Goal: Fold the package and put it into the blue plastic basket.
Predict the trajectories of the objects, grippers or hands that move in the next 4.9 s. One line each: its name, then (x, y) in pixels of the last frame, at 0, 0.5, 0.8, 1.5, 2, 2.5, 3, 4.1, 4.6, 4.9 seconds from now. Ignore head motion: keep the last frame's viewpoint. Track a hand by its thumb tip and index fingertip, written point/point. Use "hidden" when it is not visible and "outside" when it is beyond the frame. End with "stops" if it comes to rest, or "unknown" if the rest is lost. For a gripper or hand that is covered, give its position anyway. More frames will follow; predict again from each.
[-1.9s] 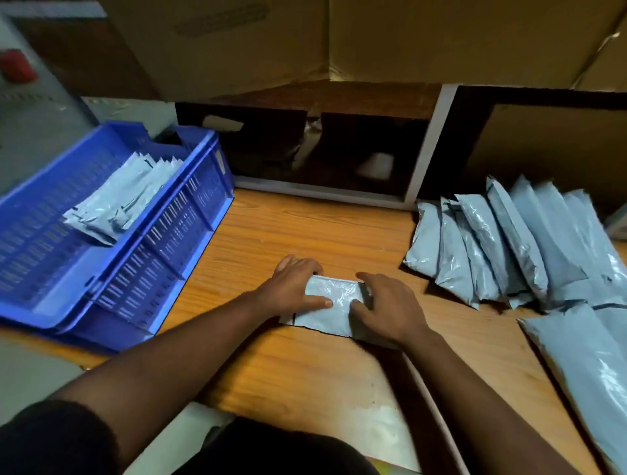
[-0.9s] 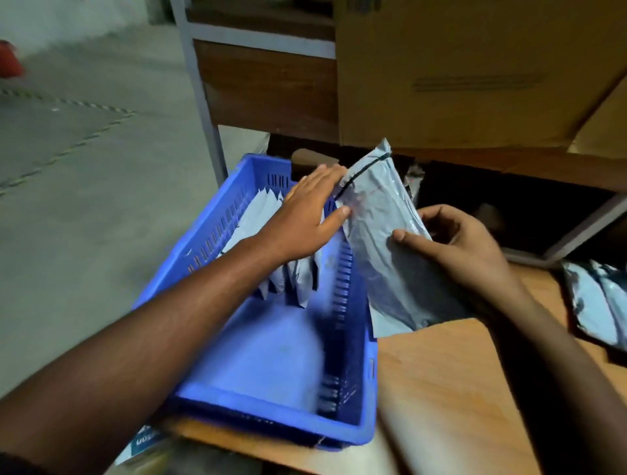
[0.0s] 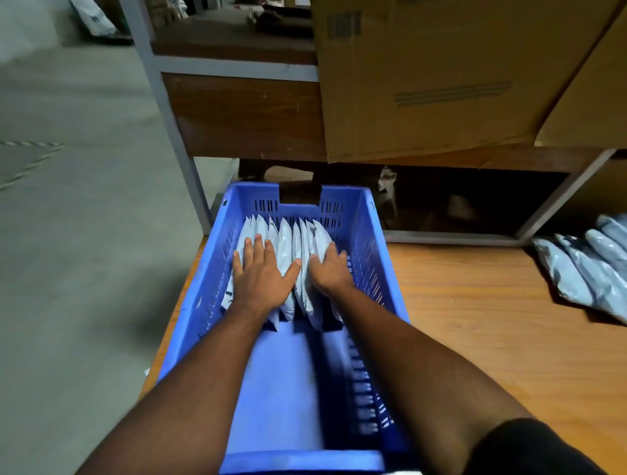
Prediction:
grey plastic mailer package: (326, 266) (316, 263) (316, 260) (320, 261) (323, 248) stops
grey plastic mailer package: outside outside outside outside outside outside outside (510, 340) (506, 341) (505, 341)
left hand: (296, 259)/(264, 237) (307, 272)/(259, 241) (313, 279)/(261, 238) (304, 265)/(263, 237) (450, 260)/(454, 236) outside outside (508, 322)/(483, 312) (501, 321)/(478, 310) (500, 322)/(477, 311)
right hand: (315, 257)/(330, 245) (317, 238)/(313, 251) (323, 245)/(329, 244) (315, 237)/(328, 235) (483, 250)/(469, 242) outside outside (517, 326)/(498, 312) (508, 327)/(493, 310) (507, 326)/(491, 311)

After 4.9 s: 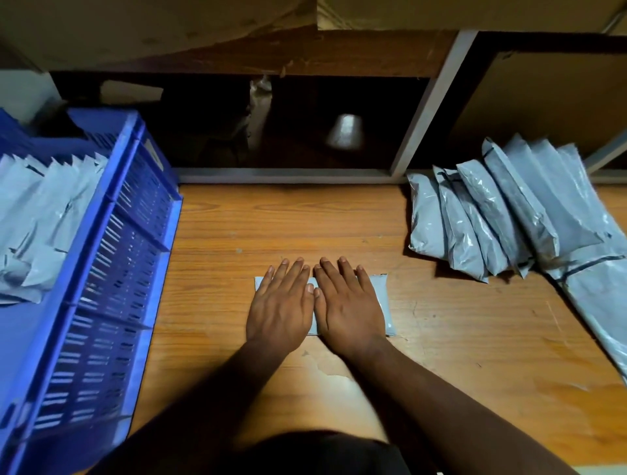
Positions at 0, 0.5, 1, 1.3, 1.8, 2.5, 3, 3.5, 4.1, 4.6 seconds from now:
grey plastic mailer package: (323, 305) (324, 306) (323, 307) (315, 309) (321, 307) (327, 304) (324, 303) (322, 301) (318, 307) (330, 290)
left hand: (308, 286)/(303, 269) (289, 288)/(284, 264) (290, 288)/(286, 270) (274, 276)/(276, 254) (338, 284)/(331, 267) (305, 290)/(294, 269) (319, 284)/(305, 256) (321, 283)/(307, 265) (290, 303)/(297, 275) (292, 320)/(298, 302)
right hand: (319, 290)/(321, 269) (301, 289)/(302, 269) (297, 290)/(298, 274) (354, 270)/(347, 251) (344, 289)/(346, 266) (360, 288)/(361, 267) (339, 281)/(343, 261) (332, 287)/(335, 267) (351, 295)/(359, 263) (373, 315)/(373, 304)

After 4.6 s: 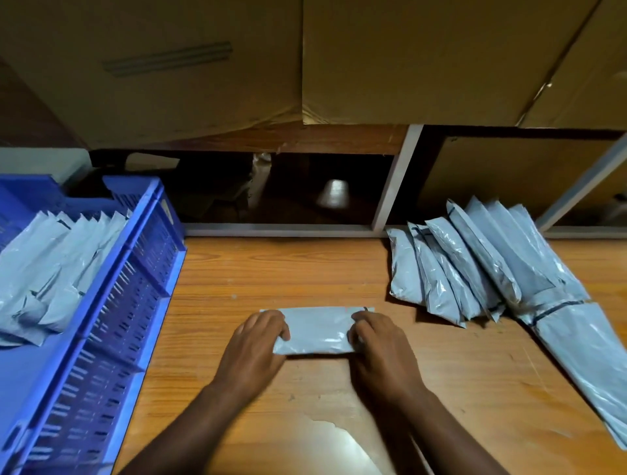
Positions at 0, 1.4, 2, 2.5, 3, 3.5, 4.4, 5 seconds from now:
grey plastic mailer package: (316, 331) (311, 333) (317, 334) (316, 336) (318, 337) (314, 342) (302, 317) (292, 319)
left hand: (280, 361)/(286, 342) (303, 307)/(295, 285) (315, 312)/(311, 295) (299, 315)/(293, 298) (308, 322)/(304, 307) (294, 336)/(290, 308) (290, 326)/(296, 296) (271, 318)/(274, 260)
right hand: (356, 355)/(355, 344) (319, 308)/(318, 293) (328, 312)/(331, 298) (341, 319)/(344, 298) (317, 325)/(318, 306) (352, 335)/(348, 308) (314, 332)/(312, 306) (304, 335)/(295, 300)

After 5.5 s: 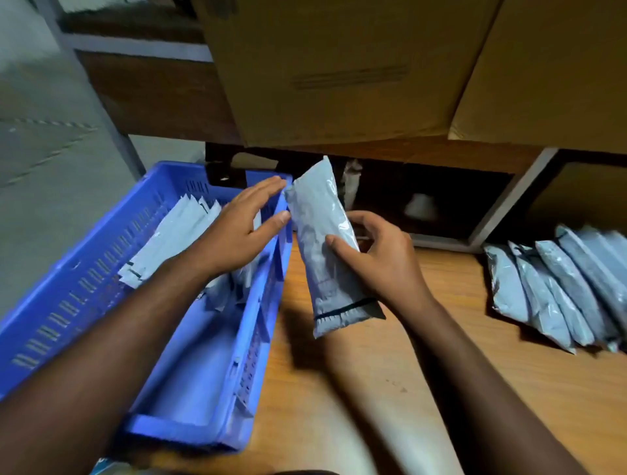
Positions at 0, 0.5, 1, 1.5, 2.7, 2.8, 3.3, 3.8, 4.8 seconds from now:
grey plastic mailer package: (328, 250) (219, 221) (236, 247) (237, 248) hidden hidden hidden hidden (241, 235)
grey plastic mailer package: outside outside outside outside outside outside outside outside (423, 360)
left hand: (286, 216)/(283, 182) (243, 261)/(248, 219) (220, 257)/(227, 226) (198, 233)/(192, 217) (513, 327)/(530, 315) (561, 359)/(578, 348) outside outside (430, 348)/(404, 321)
right hand: (330, 238)/(340, 217) (228, 208)/(239, 182) (234, 258)/(246, 230) (222, 234)/(246, 226) (571, 358)/(555, 336) outside/(617, 374) outside outside (434, 352)/(427, 335)

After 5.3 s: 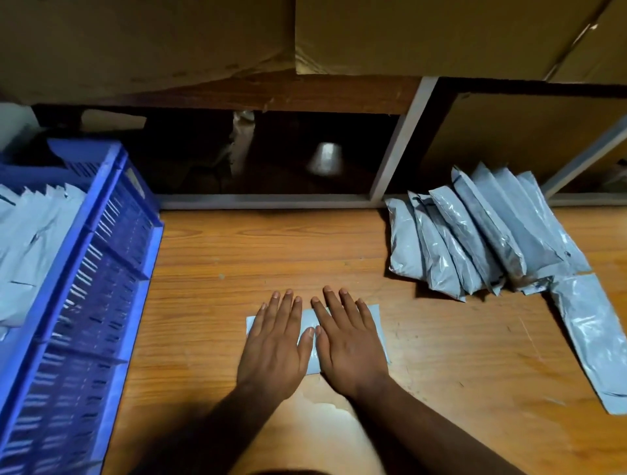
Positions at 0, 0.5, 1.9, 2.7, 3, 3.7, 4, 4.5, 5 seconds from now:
grey plastic mailer package: (315, 341) (317, 342) (312, 344) (312, 288) (307, 311) (307, 308) (308, 311) stops
left hand: (309, 327)/(296, 305) (302, 326)/(295, 307) (302, 332)/(278, 295) (273, 301)/(272, 296) (276, 349)/(274, 343) (292, 296)/(285, 277) (297, 296)/(285, 274) (304, 297)/(295, 276) (285, 301)/(276, 274)
right hand: (323, 327)/(319, 299) (308, 325)/(304, 301) (338, 320)/(340, 290) (359, 296)/(355, 289) (337, 346)/(341, 335) (298, 298)/(297, 273) (298, 297)/(296, 273) (317, 301)/(316, 276) (330, 305)/(334, 276)

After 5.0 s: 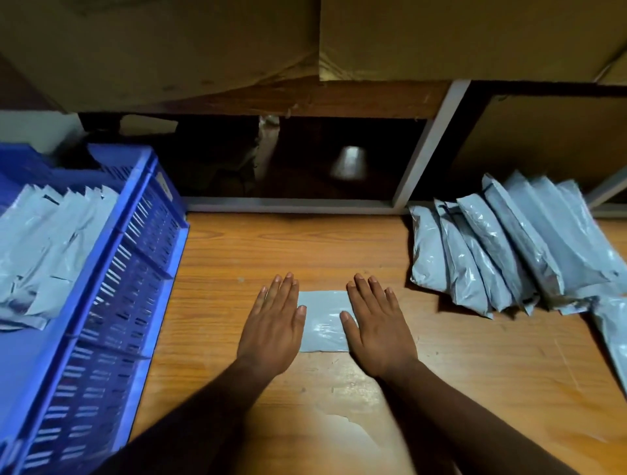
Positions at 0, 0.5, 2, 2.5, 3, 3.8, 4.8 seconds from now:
grey plastic mailer package: (323, 321) (323, 319) (277, 311) (84, 250) (48, 221) (112, 250) hidden
left hand: (302, 306)/(294, 278) (315, 306)/(310, 289) (237, 266)/(238, 228) (72, 239)/(79, 207) (132, 265)/(130, 221) (79, 247)/(80, 206) (408, 319)/(424, 312)
right hand: (348, 313)/(353, 283) (325, 313)/(323, 287) (279, 301)/(281, 292) (81, 227)/(94, 221) (48, 219)/(47, 179) (94, 241)/(108, 225) (441, 355)/(431, 335)

